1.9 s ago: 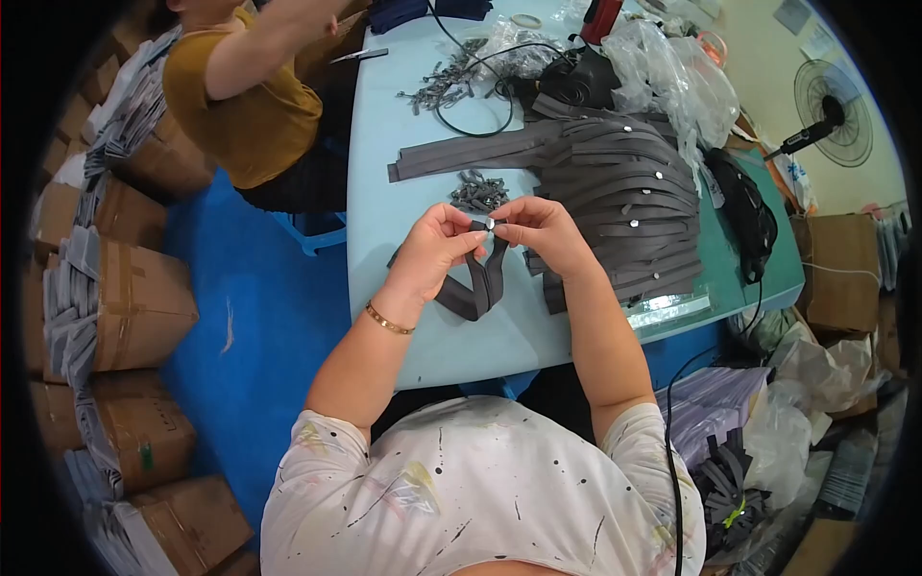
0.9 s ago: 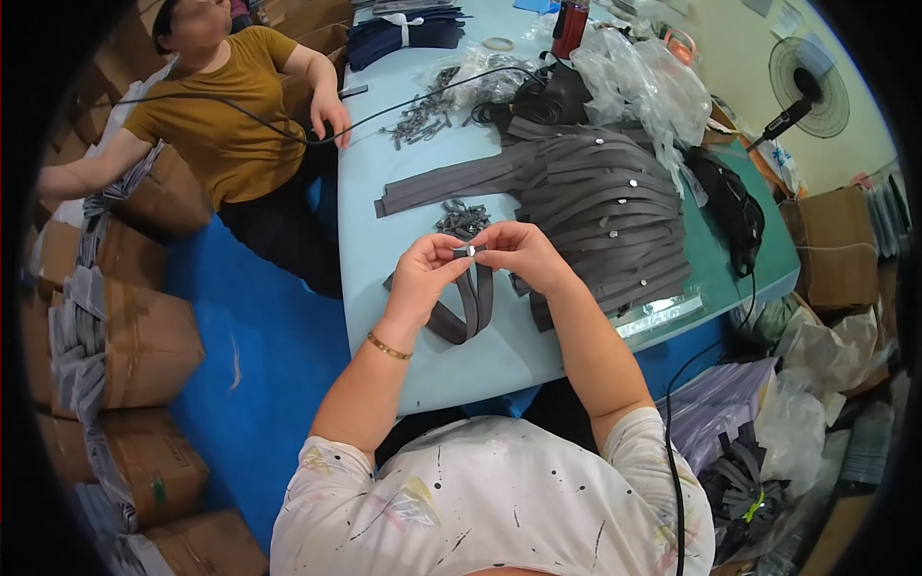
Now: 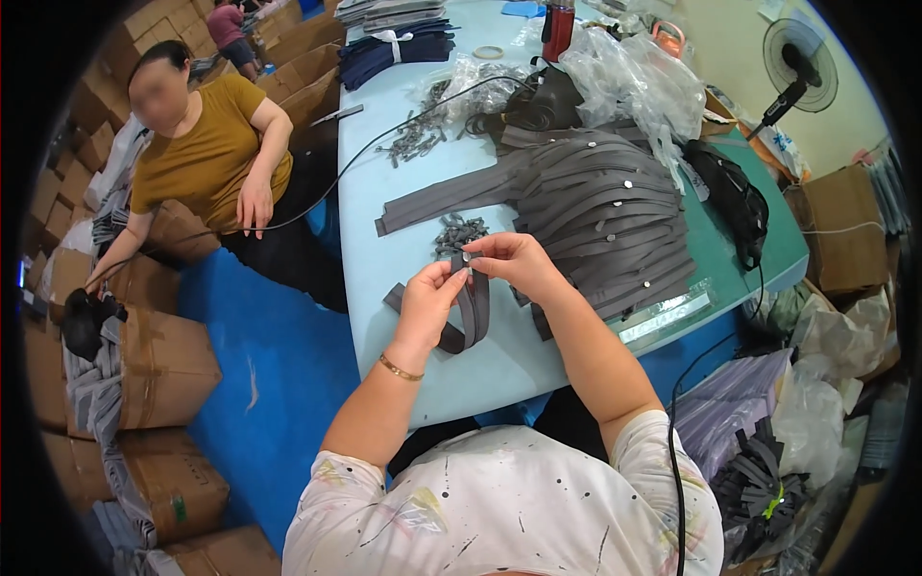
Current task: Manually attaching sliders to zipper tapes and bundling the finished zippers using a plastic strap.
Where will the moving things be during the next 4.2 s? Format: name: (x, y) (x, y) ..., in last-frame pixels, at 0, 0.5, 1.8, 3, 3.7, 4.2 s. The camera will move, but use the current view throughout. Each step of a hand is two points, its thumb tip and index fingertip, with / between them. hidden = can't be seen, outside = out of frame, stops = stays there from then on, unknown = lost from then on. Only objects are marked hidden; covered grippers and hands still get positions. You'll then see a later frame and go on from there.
grey zipper tape: (470, 320) (469, 320) (459, 318) (452, 313) (453, 310) (619, 203)
left hand: (463, 271)/(468, 268) (462, 273)/(469, 274) (460, 276)/(469, 278) (461, 278)/(467, 281) (462, 268)/(467, 265) (606, 229)/(585, 227)
right hand: (474, 264)/(465, 250) (471, 267)/(463, 252) (471, 272)/(460, 257) (470, 271)/(470, 260) (468, 263)/(464, 248) (670, 162)/(672, 153)

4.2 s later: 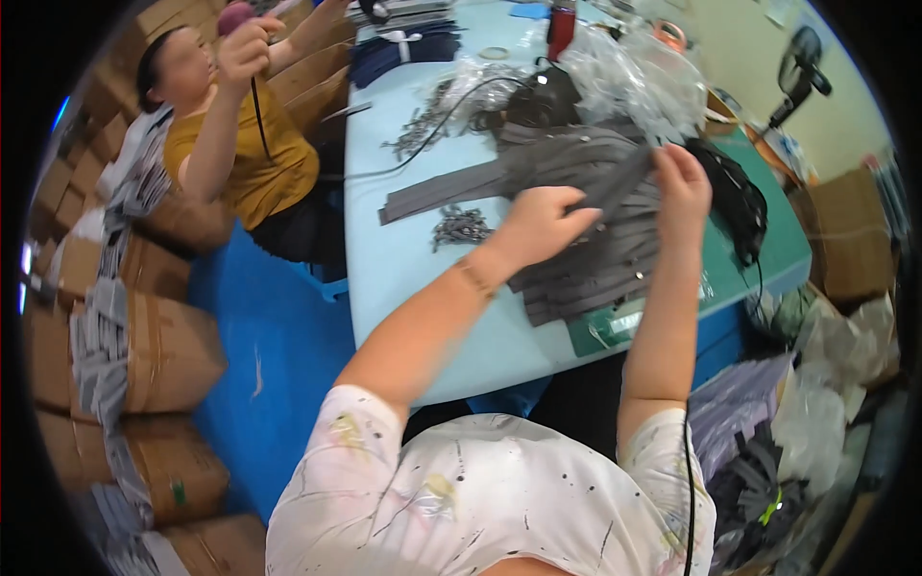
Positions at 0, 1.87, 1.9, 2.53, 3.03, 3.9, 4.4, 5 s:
bunch of grey zipper tapes: (452, 187) (432, 345) (431, 348) (447, 341) (459, 343) (447, 367) (443, 353) (438, 349)
pile of grey zipper sliders: (461, 226) (461, 226) (461, 226) (461, 226) (461, 226) (461, 226) (461, 226) (463, 258)
left hand: (593, 217)/(575, 216) (392, 316)/(424, 316) (400, 319)/(434, 323) (438, 283)/(440, 275) (425, 272)/(437, 277) (451, 286)/(444, 274) (440, 272)/(437, 271) (423, 268)/(424, 267)
right hand: (660, 153)/(662, 145) (410, 373)/(398, 374) (410, 377)/(399, 379) (444, 266)/(448, 243) (474, 253)/(474, 249) (471, 268)/(472, 269) (483, 267)/(483, 252) (474, 235)/(473, 231)

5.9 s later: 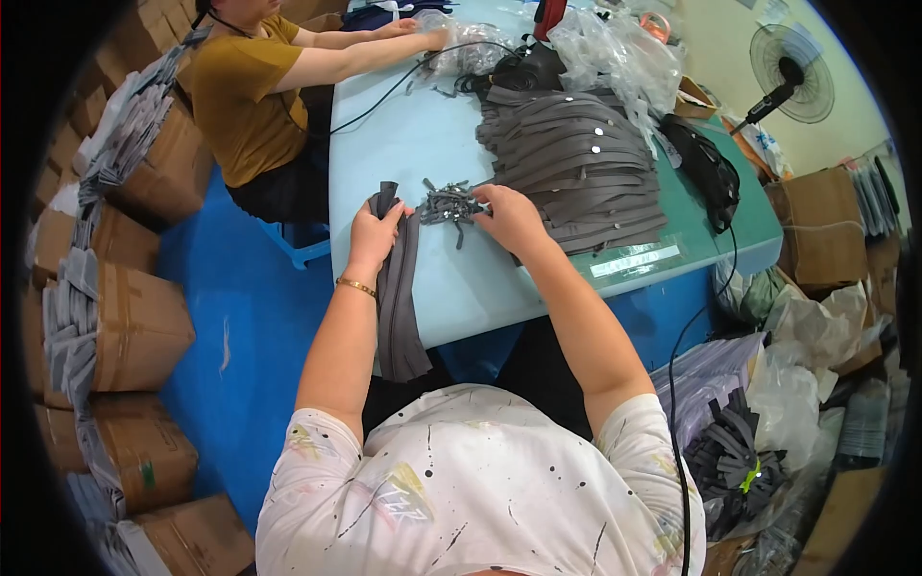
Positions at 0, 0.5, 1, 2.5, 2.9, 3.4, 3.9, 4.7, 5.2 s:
bunch of grey zipper tapes: (396, 295) (399, 297) (401, 300) (414, 304) (414, 306) (422, 300) (430, 297) (422, 306) (424, 303)
metal zipper slider: hidden hidden (487, 207) (464, 218) (459, 225) (457, 221) (456, 215) (454, 232) (453, 230)
left hand: (402, 203)/(399, 204) (419, 217)/(417, 217) (431, 221)/(431, 223) (445, 228)/(451, 232) (446, 230)/(451, 233) (447, 226)/(450, 231) (434, 217)/(437, 206) (443, 232)/(449, 223) (443, 237)/(438, 237)
right hand: (482, 213)/(476, 198) (495, 229)/(490, 220) (492, 215)/(485, 198) (479, 208)/(465, 204) (469, 220)/(459, 211) (463, 223)/(453, 209) (461, 216)/(464, 206) (455, 237)/(467, 230) (460, 237)/(456, 217)

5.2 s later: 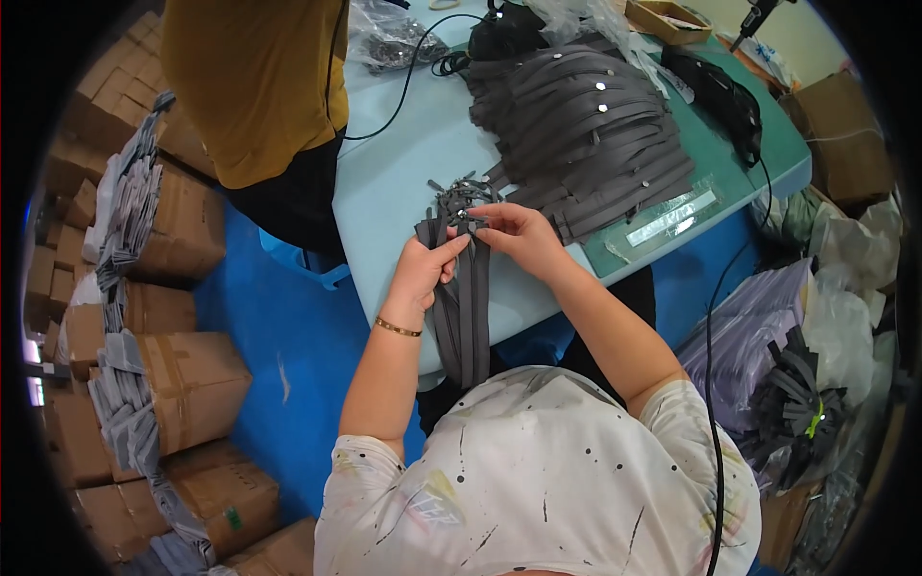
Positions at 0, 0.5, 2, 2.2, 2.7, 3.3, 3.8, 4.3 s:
left hand: (464, 237)/(459, 237) (468, 239)/(462, 240) (475, 245)/(468, 247) (474, 242)/(467, 249) (476, 245)/(475, 242) (480, 247)/(481, 242) (483, 248)/(484, 245) (480, 250)/(479, 256)
right hand: (481, 233)/(472, 213) (482, 235)/(472, 221) (485, 238)/(474, 225) (485, 242)/(474, 230) (486, 239)/(482, 229) stops

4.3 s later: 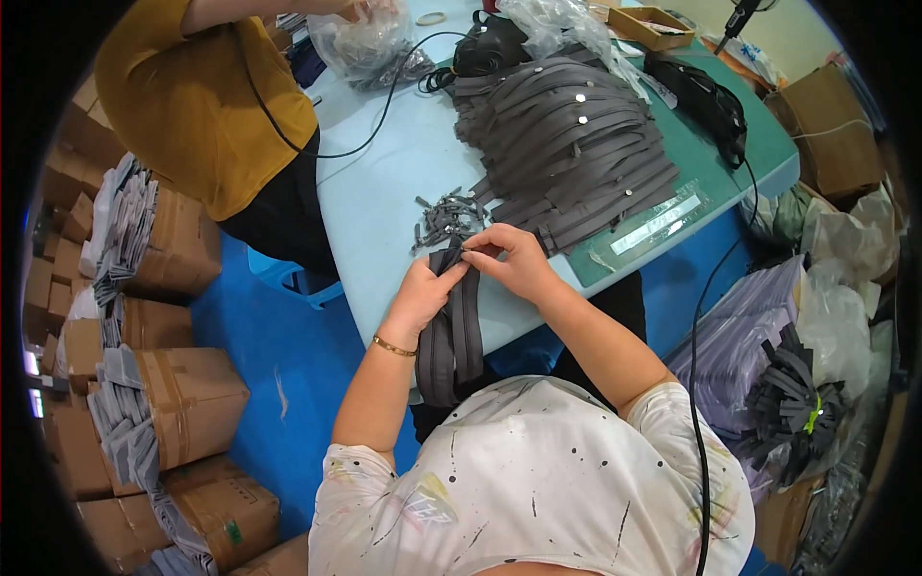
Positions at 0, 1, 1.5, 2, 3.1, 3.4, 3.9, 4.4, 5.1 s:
bunch of grey zipper tapes: (451, 328) (448, 328) (448, 331) (450, 328) (471, 336) (479, 329) (469, 330) (455, 328) (454, 325)
metal zipper slider: (464, 251) (467, 248) (464, 247) (465, 246) hidden hidden (481, 233) (474, 244) (469, 246)
left hand: (467, 265)/(466, 272) (467, 268)/(469, 263) (465, 262)/(469, 257) (463, 257)/(460, 257) (481, 253)/(477, 243) (482, 247)/(477, 239) (473, 249)/(471, 239) (469, 255)/(465, 254) (469, 263)/(466, 260)
right hand: (470, 258)/(470, 247) (472, 256)/(474, 246) (471, 255)/(473, 246) (468, 257)/(470, 244) (494, 239)/(491, 235) (496, 236)/(491, 223) (488, 246)/(481, 226) (479, 254)/(471, 235) (477, 257)/(469, 237)

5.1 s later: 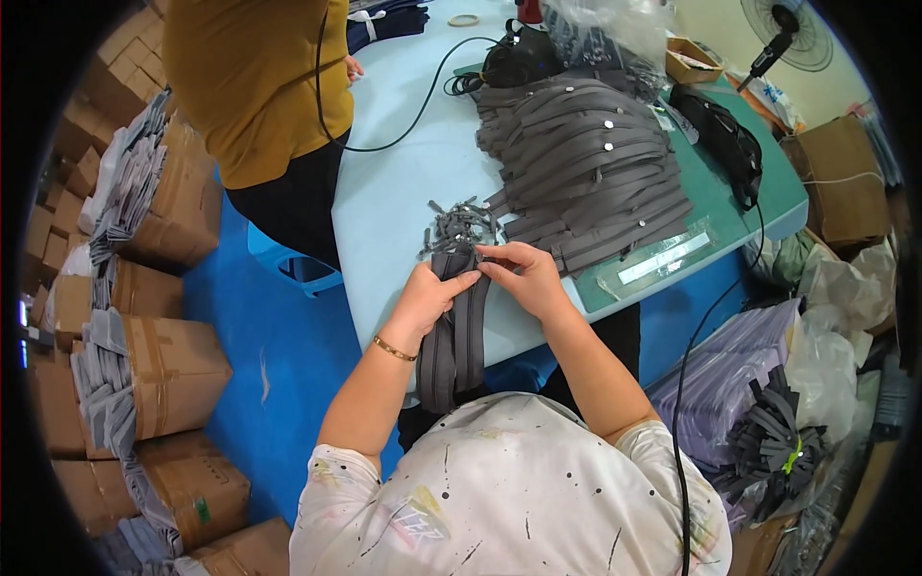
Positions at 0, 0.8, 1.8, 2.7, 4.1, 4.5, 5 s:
left hand: (477, 273)/(474, 271) (478, 273)/(480, 266) (473, 271)/(475, 268) (478, 278)/(474, 280) (477, 276)/(475, 276) (474, 270)/(470, 267) (468, 263)/(469, 252)

